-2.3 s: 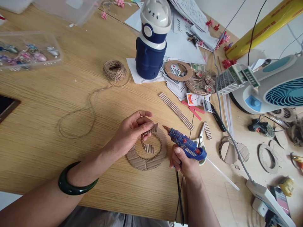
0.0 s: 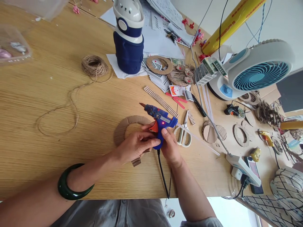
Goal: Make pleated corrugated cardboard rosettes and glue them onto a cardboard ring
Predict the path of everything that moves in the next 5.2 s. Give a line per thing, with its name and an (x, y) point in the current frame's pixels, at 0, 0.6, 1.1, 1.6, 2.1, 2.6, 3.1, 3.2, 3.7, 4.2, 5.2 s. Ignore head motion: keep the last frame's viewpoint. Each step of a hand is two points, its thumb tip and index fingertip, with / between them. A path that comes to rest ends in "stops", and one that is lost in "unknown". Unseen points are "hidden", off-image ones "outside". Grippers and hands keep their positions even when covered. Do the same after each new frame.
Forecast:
blue hot glue gun: (164, 124) (161, 123) (168, 121) (172, 124) (166, 126) (165, 126) (166, 125) (166, 125) (163, 125) (168, 125) (170, 126)
pleated corrugated cardboard strip: (139, 158) (142, 137) (146, 129) (134, 126) (132, 124) (132, 124) (132, 125) (132, 125) (131, 125) (130, 123) (134, 126)
left hand: (162, 141)/(157, 149) (143, 122)/(145, 111) (153, 130)/(151, 129) (141, 112)/(138, 119) (138, 110)/(136, 117) (138, 109)/(136, 118) (139, 110)/(136, 118) (139, 110)/(136, 118) (138, 109)/(136, 117) (137, 108)/(133, 114) (140, 111)/(138, 119)

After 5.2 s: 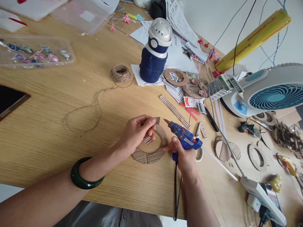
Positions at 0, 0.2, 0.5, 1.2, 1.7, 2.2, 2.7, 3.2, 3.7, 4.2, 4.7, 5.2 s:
blue hot glue gun: (184, 137) (183, 137) (182, 137) (183, 135) (185, 137) (182, 137) (181, 137) (181, 137) (184, 138) (183, 138) (183, 138) (218, 136)

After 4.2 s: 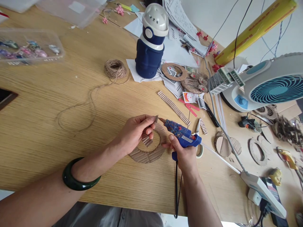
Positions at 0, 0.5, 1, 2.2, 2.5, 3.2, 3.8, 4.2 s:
blue hot glue gun: (182, 135) (182, 134) (219, 131) (227, 152) stops
pleated corrugated cardboard strip: (148, 134) (148, 135) (147, 132) (145, 128) (146, 128) (147, 127) (158, 126) (158, 131)
left hand: (159, 117)/(155, 124) (159, 118)/(155, 126) (156, 117)/(154, 122) (152, 115)/(151, 119) (152, 116)/(151, 119) (154, 113)/(152, 118) (157, 118)/(159, 120) (162, 123)/(160, 126)
right hand: (168, 133)/(172, 141) (169, 133)/(173, 140) (210, 128)/(208, 133) (225, 158)/(234, 153) (232, 157)/(238, 156) (162, 125)/(157, 128) (164, 129)/(164, 130) (165, 129)/(166, 128)

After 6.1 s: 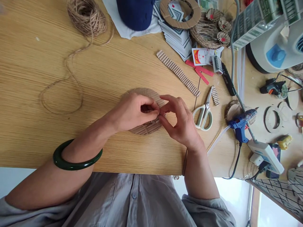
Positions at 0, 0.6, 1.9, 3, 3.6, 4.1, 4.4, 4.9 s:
pleated corrugated cardboard strip: (155, 117) (157, 123) (163, 116) (161, 122) (160, 120) (160, 119) (160, 120) (162, 110)
left hand: (160, 113)/(160, 115) (162, 119)/(161, 122) (165, 110)/(164, 112) (163, 117)/(161, 117) (161, 114)/(161, 116) (162, 113)/(162, 115) (164, 114)/(162, 114) (163, 103)/(160, 105)
right hand: (161, 116)/(158, 99) (158, 122)/(164, 112) (168, 113)/(167, 115) (165, 118)/(165, 120) (163, 116)/(165, 117) (163, 115)/(165, 117) (162, 114)/(164, 116) (166, 115)/(166, 109)

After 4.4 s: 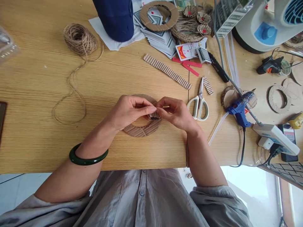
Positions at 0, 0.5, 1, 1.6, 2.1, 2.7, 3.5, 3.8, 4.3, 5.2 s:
pleated corrugated cardboard strip: (154, 115) (153, 106) (153, 106) (153, 107) (153, 106) (153, 107) (154, 107) (154, 107) (153, 108) (158, 102)
left hand: (157, 109)/(155, 111) (153, 99)/(152, 102) (153, 99)/(151, 102) (151, 99)/(152, 101) (152, 99)/(152, 102) (152, 98)/(150, 102) (154, 98)/(153, 103) (154, 98)/(153, 102) (154, 99)/(154, 101) (160, 105)/(159, 99)
right hand: (154, 109)/(158, 111) (155, 108)/(157, 104) (154, 105)/(156, 105) (150, 106)/(154, 111) (148, 110)/(154, 110) (150, 109)/(155, 111) (153, 109)/(155, 113) (155, 107)/(156, 113) (154, 105)/(156, 109) (159, 97)/(162, 103)

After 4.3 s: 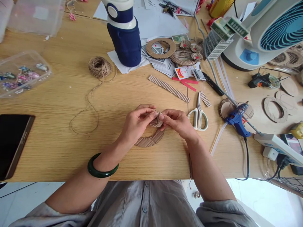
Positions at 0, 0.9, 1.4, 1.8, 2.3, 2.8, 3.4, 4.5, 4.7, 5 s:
pleated corrugated cardboard strip: (157, 120) (161, 114) (160, 116) (158, 116) (161, 115) (159, 116) (157, 116) (158, 120) stops
left hand: (157, 112)/(157, 113) (162, 117)/(161, 112) (163, 116)/(162, 117) (159, 115)/(159, 118) (160, 112)/(161, 118) (161, 115)/(160, 117) (158, 111)/(156, 116) (158, 112)/(159, 115) (159, 114)/(160, 119) (159, 114)/(159, 118)
right hand: (158, 117)/(159, 120) (162, 110)/(165, 115) (160, 111)/(163, 117) (160, 111)/(159, 117) (161, 110)/(162, 115) (160, 111)/(161, 115) (160, 111)/(160, 113) (161, 110)/(162, 114) (160, 112)/(161, 115) (162, 110)/(162, 115)

